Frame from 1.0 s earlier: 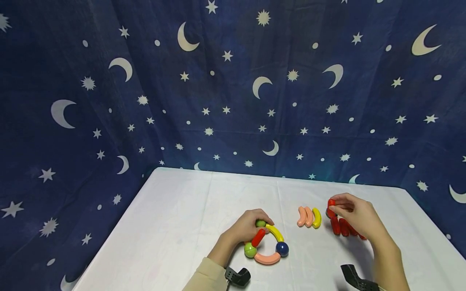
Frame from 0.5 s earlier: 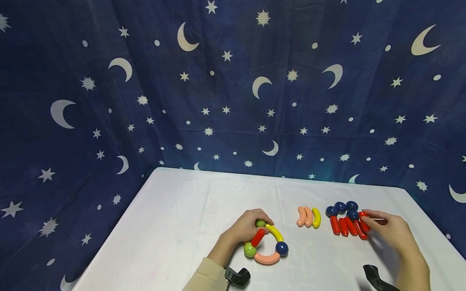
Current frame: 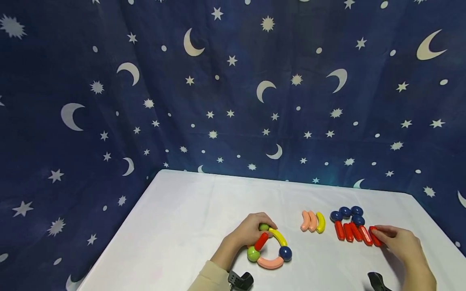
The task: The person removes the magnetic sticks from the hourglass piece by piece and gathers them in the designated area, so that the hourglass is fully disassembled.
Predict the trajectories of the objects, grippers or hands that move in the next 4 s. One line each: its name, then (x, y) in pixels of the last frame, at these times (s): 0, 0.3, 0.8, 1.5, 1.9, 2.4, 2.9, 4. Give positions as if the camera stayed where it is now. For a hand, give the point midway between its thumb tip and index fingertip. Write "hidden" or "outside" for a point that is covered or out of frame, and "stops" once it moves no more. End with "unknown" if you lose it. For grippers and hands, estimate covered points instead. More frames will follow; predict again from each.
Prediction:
red magnetic stick: (261, 241) (261, 241) (261, 241) (262, 242) (260, 245) (260, 248) (260, 250) (342, 209)
right hand: (378, 232) (377, 234) (368, 216) (262, 246) (258, 254) (259, 254) (259, 255) (342, 211)

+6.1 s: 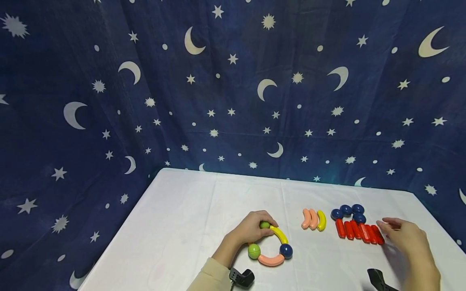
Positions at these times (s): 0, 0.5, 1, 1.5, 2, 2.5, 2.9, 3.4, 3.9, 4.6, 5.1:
blue magnetic ball: (286, 251) (286, 251) (285, 249) (285, 249) (289, 251) (298, 247) (350, 221) (389, 228) (377, 220) (370, 216) (370, 217)

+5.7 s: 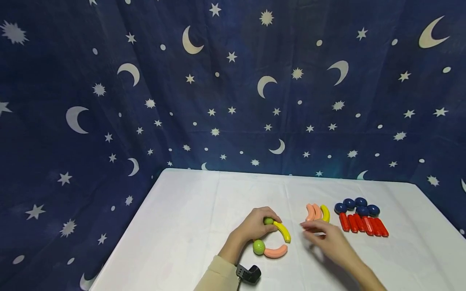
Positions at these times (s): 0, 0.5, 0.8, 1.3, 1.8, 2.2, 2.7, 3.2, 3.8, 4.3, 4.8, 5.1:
pink curved magnetic stick: (276, 253) (272, 253) (272, 253) (282, 246) (338, 235) (334, 232) (306, 206) (302, 211) stops
right hand: (306, 230) (268, 254) (270, 254) (278, 243) (338, 220) (336, 219) (306, 196) (299, 201) (300, 208) (285, 224) (281, 230) (281, 229)

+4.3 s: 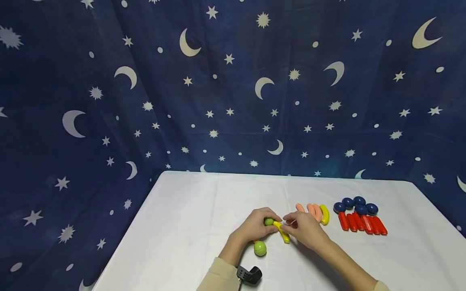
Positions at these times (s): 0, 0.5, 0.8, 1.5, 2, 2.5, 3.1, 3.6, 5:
yellow curved magnetic stick: (283, 231) (281, 227) (281, 227) (290, 208) (292, 208) stops
green magnetic ball: (269, 221) (267, 219) (267, 219) (266, 219) (267, 219) (267, 220) (268, 220) (302, 197) hidden
left hand: (282, 227) (274, 223) (274, 223) (274, 223) (274, 222) (262, 226) (259, 230) stops
right hand: (285, 225) (281, 230) (281, 230) (292, 210) (297, 211) (269, 219) (266, 224) (301, 200) (306, 201)

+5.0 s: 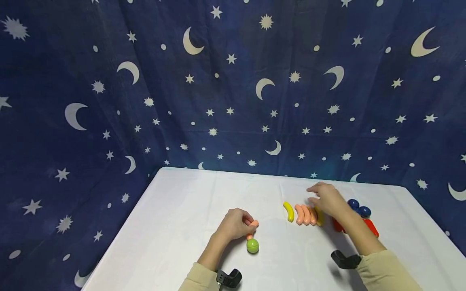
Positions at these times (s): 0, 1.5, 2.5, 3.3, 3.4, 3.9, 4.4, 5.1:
pink curved magnetic stick: (252, 229) (254, 231) (269, 216) (276, 214) (278, 212) (285, 210) stops
green magnetic ball: (253, 246) (250, 238) (250, 238) (251, 237) (250, 237) (252, 236) (253, 233) (257, 227)
left hand: (255, 228) (253, 245) (253, 244) (253, 244) (253, 243) (256, 241) (239, 228) (229, 228)
right hand: (301, 201) (256, 234) (269, 217) (276, 220) (278, 218) (281, 214) (259, 230) (259, 228)

